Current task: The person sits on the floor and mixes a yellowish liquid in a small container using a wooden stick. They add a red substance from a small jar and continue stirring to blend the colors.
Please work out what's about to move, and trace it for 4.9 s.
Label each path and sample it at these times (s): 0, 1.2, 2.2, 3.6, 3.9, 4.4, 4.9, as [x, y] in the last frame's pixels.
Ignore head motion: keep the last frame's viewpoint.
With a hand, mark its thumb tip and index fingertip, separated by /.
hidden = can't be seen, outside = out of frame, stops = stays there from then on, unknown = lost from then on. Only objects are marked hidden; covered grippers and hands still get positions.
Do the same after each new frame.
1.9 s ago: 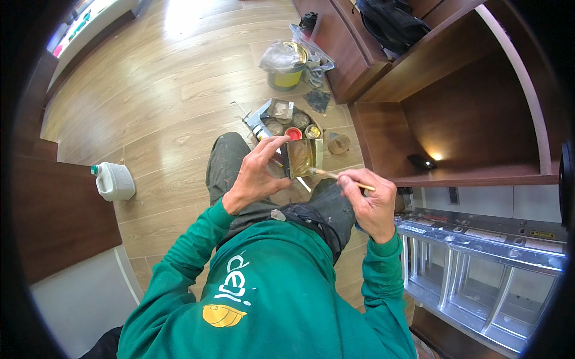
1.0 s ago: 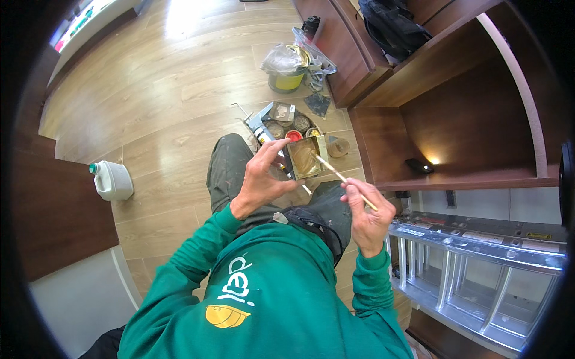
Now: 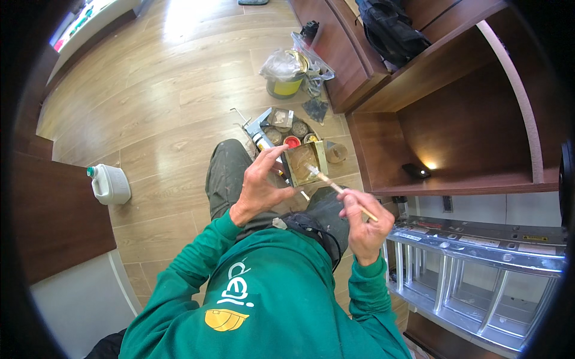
small square container of yellowish mix: [305, 164] [307, 170] [307, 172] [307, 166] [307, 166] [312, 165] [304, 135]
thin wooden-handled brush: [342, 192] [345, 184] [341, 188] [351, 187] [354, 183] [361, 190] [348, 174]
left hand: [300, 188]/[289, 143] [293, 190]/[294, 149] [296, 193]/[297, 151] [298, 190]/[295, 146] [294, 189]/[294, 147] [304, 186]/[300, 145] [298, 161]/[286, 115]
right hand: [347, 197]/[346, 190] [350, 190]/[350, 185] [347, 184]/[340, 186] [353, 189]/[349, 184] [353, 190]/[347, 188] [368, 195]/[363, 190] [364, 186]/[359, 175]

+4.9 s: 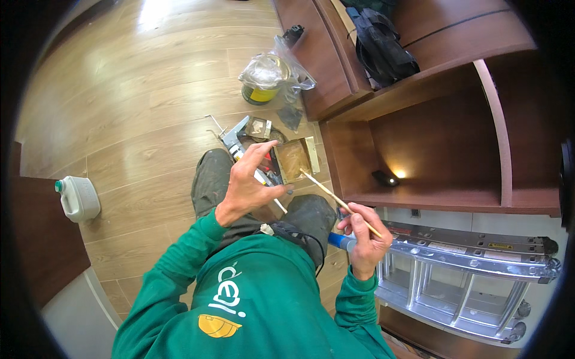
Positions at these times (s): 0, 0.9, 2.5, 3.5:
small square container of yellowish mix: [296, 160] [295, 133] [356, 65] [348, 74]
thin wooden-handled brush: [341, 203] [323, 177] [314, 174] [282, 175]
left hand: [287, 185]/[278, 139] [288, 157]/[277, 114] [356, 88]/[341, 41] [338, 87]/[330, 44]
right hand: [356, 215]/[351, 205] [343, 206]/[339, 198] [309, 178]/[299, 182] [275, 181]/[274, 189]

